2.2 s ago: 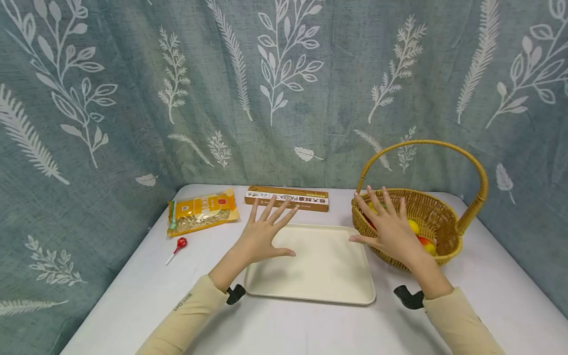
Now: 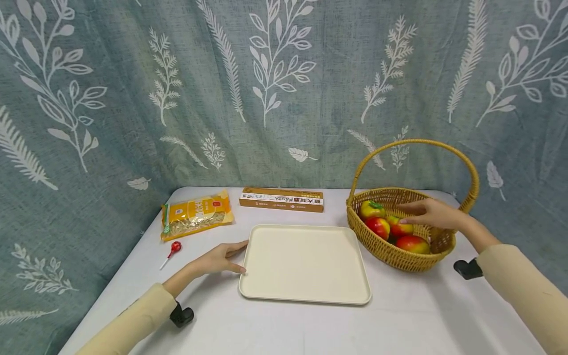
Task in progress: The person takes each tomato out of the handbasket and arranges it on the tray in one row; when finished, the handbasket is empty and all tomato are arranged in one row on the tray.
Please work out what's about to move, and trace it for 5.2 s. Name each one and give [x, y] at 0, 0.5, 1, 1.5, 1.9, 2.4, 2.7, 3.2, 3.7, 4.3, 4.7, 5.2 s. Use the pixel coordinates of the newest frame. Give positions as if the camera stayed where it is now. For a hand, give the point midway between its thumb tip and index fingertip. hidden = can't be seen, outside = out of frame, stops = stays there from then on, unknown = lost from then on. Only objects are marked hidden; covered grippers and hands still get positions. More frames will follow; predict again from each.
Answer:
red-yellow tomato: [399, 228] [399, 228] [399, 228] [400, 227] [402, 223] [406, 216] [406, 213] [404, 211] [400, 210] [388, 210] [375, 211] [354, 214]
right hand: [401, 212] [403, 211] [404, 220] [402, 222] [406, 216] [412, 208] [410, 206] [410, 205] [406, 205] [397, 206] [386, 207] [365, 211]

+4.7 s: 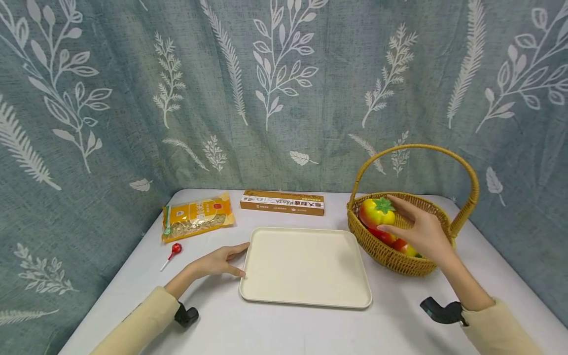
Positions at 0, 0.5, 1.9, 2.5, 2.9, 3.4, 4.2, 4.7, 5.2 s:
red-yellow tomato: [377, 214] [357, 217] [288, 238] [271, 247] [268, 252] stops
right hand: [387, 211] [366, 214] [298, 232] [281, 240] [277, 243] stops

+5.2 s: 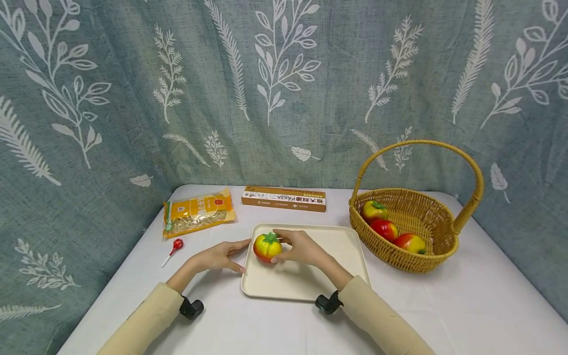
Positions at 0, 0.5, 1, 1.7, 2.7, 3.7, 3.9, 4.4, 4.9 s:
right hand: [280, 242] [281, 240] [284, 240] [302, 239] [343, 225] [369, 205] [372, 200] [371, 193] [375, 193]

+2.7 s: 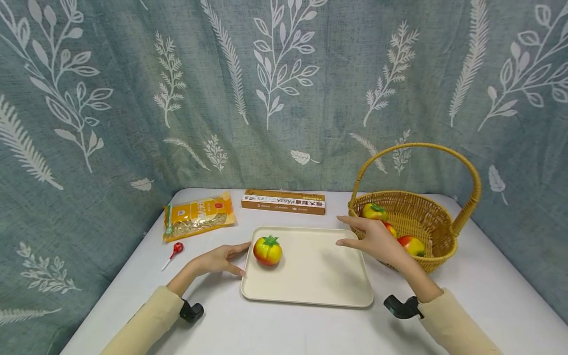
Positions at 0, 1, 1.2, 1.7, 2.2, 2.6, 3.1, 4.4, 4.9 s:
right hand: [342, 228] [367, 208] [370, 203] [369, 195] [374, 195] [376, 201] [376, 206] [380, 206] [380, 203]

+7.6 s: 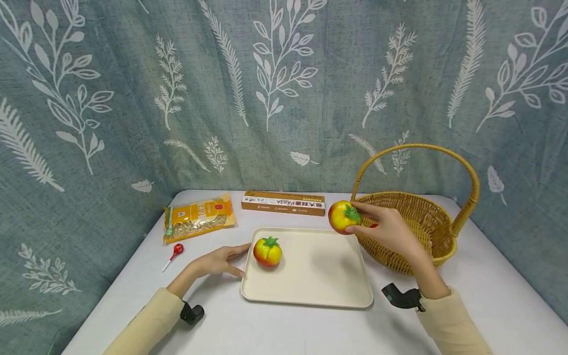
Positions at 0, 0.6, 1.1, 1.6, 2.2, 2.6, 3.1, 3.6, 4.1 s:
red-yellow tomato: [344, 217] [322, 225] [306, 231] [301, 239] [298, 251] stops
right hand: [353, 215] [330, 221] [315, 227] [309, 236] [305, 245] stops

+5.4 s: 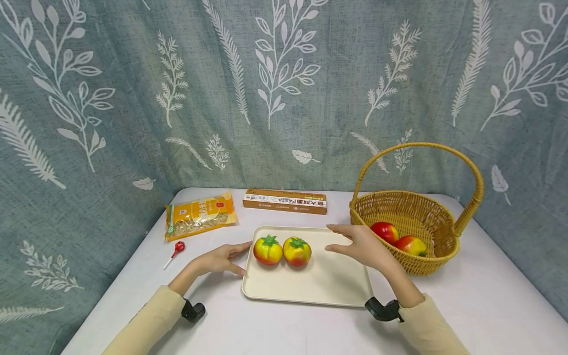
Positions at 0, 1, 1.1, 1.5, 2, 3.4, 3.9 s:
right hand: [331, 236] [373, 226] [376, 226] [387, 226] [391, 230] [383, 218] [388, 217]

